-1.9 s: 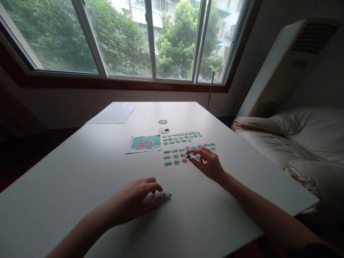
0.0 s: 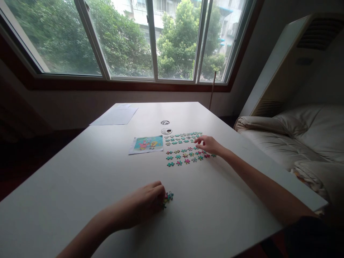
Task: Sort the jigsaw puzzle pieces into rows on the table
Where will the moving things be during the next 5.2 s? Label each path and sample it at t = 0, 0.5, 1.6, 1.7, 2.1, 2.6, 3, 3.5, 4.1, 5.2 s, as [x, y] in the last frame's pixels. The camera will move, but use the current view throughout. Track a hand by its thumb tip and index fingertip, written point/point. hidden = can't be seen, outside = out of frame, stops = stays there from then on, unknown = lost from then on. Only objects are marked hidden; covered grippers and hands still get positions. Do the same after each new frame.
green patterned jigsaw piece: hidden [163, 174] [179, 172] [186, 163] [192, 155] [197, 143] [201, 139] [200, 140] stops
pink and yellow jigsaw piece: [163, 203] [163, 203] [163, 203] [163, 203] hidden hidden hidden hidden [165, 195] [167, 185]
left hand: [158, 207]/[161, 206] [165, 178]/[164, 176] [166, 182]/[167, 184] [163, 186]/[164, 186] [164, 201]/[167, 196] [165, 195]/[170, 197] [163, 193]/[174, 199] [163, 196]/[171, 196] [162, 194]/[164, 193] [165, 187]/[168, 184]
right hand: [197, 146]/[195, 144] [181, 177]/[179, 177] [182, 177]/[181, 169] [189, 168]/[188, 160] [196, 160]/[195, 153] [200, 147]/[199, 142] [203, 140]/[203, 139] [202, 141]/[200, 138] [190, 173]/[186, 173] [180, 187]/[176, 186]

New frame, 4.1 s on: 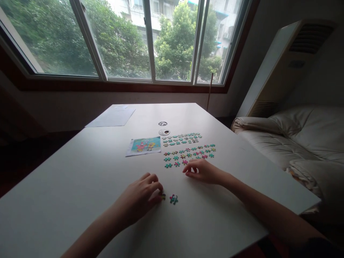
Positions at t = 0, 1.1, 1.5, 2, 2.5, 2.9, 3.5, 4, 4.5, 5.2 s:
pink and yellow jigsaw piece: [163, 196] [165, 186] [171, 183] [171, 183] [175, 177] [193, 150] [197, 139] [202, 140] stops
teal and pink jigsaw piece: [174, 199] [174, 199] [174, 199] [174, 199] [174, 199] [174, 199] [173, 200] [172, 201] [173, 196] [173, 187]
left hand: [160, 195]/[162, 195] [163, 189]/[167, 186] [173, 185]/[168, 189] [174, 186]/[168, 188] [171, 183]/[171, 187] [170, 202]/[178, 199] [170, 200]/[175, 200] [169, 201]/[174, 200] [169, 195]/[169, 199] [171, 183]/[170, 193]
right hand: [188, 174]/[184, 174] [178, 188]/[174, 188] [174, 190]/[173, 180] [177, 189]/[173, 181] [181, 182]/[177, 175] [197, 156]/[195, 150] [200, 145]/[199, 139] [203, 140]/[202, 138] [203, 140]/[201, 139] [179, 188]/[177, 186]

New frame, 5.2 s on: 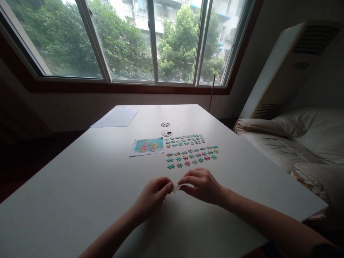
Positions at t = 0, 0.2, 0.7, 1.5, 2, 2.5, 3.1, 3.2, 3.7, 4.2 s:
teal and pink jigsaw piece: [175, 188] [175, 189] [176, 182] [192, 158] [196, 158] [222, 155] stops
cartoon picture sheet: [148, 146] [148, 146] [148, 146] [148, 146] [148, 146] [148, 146] [147, 148] [147, 148] [147, 152] [146, 156]
left hand: [174, 184]/[172, 194] [173, 184]/[173, 193] [173, 183]/[172, 188] [166, 185]/[168, 189] [162, 185]/[164, 188] [145, 167]/[142, 156] [144, 166]/[142, 155] [144, 166]/[143, 155] [145, 172]/[142, 161] [151, 180]/[142, 167]
right hand: [182, 189]/[180, 186] [182, 189]/[181, 189] [181, 183]/[181, 185] [196, 159]/[196, 162] [199, 158]/[199, 160] [223, 155]/[224, 157] [220, 157]/[220, 156] stops

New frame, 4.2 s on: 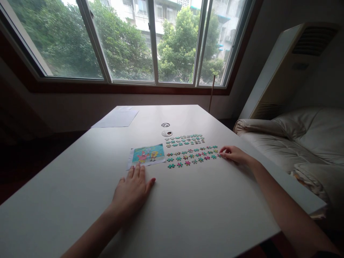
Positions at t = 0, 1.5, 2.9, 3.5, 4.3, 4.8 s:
light green corner jigsaw piece: [189, 136] [189, 136] [187, 136] [186, 157] [200, 190] [193, 191]
left hand: [151, 179]/[142, 166] [160, 185]/[150, 171] [162, 185]/[164, 181] [162, 185]/[165, 181] [172, 195]/[177, 192] [174, 195]/[178, 192]
right hand: [220, 155]/[220, 155] [219, 144]/[220, 145] [187, 138]/[188, 136] [188, 159]/[187, 158] [205, 198]/[204, 187] [196, 196]/[194, 190]

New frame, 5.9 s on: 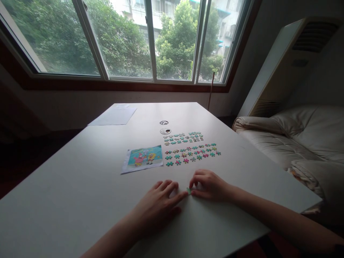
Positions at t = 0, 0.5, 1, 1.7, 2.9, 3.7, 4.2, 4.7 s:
light green corner jigsaw piece: [190, 191] [187, 191] [185, 191] [173, 189] [178, 190] stops
light green corner jigsaw piece: [177, 138] [177, 138] [177, 138] [177, 138] [176, 138] [177, 156] [186, 177] [180, 182]
left hand: [179, 207]/[188, 195] [174, 206]/[184, 194] [173, 206]/[185, 193] [160, 205]/[171, 186] stops
right hand: [194, 194]/[192, 189] [191, 195]/[191, 190] [189, 195]/[189, 190] [191, 192]/[190, 190] [177, 140]/[176, 139] [179, 159]/[177, 157] [189, 177]/[187, 175] [187, 182]/[186, 181]

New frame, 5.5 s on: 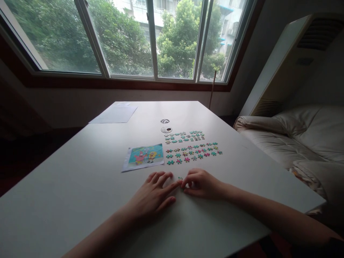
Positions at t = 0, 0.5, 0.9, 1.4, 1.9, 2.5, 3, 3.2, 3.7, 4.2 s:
light green corner jigsaw piece: [182, 188] [188, 182] [188, 181] [190, 181] [191, 182] [198, 189] stops
light green corner jigsaw piece: [180, 180] [171, 184] [172, 184] [172, 186] [171, 192] [169, 200] [169, 201] stops
left hand: [173, 198]/[181, 183] [165, 208]/[173, 187] [167, 214]/[176, 189] [164, 216]/[175, 191] [167, 217]/[176, 190] [164, 241]/[177, 211] [164, 235]/[174, 212] [164, 235]/[176, 212] [155, 194]/[162, 189] [156, 190]/[163, 189]
right hand: [187, 192]/[184, 191] [194, 179]/[190, 179] [191, 184]/[189, 180] [194, 186]/[191, 179] [194, 186]/[193, 180] [202, 195]/[200, 187] [202, 195]/[199, 187] [202, 195]/[199, 187] [204, 171]/[202, 171] [197, 132]/[195, 132]

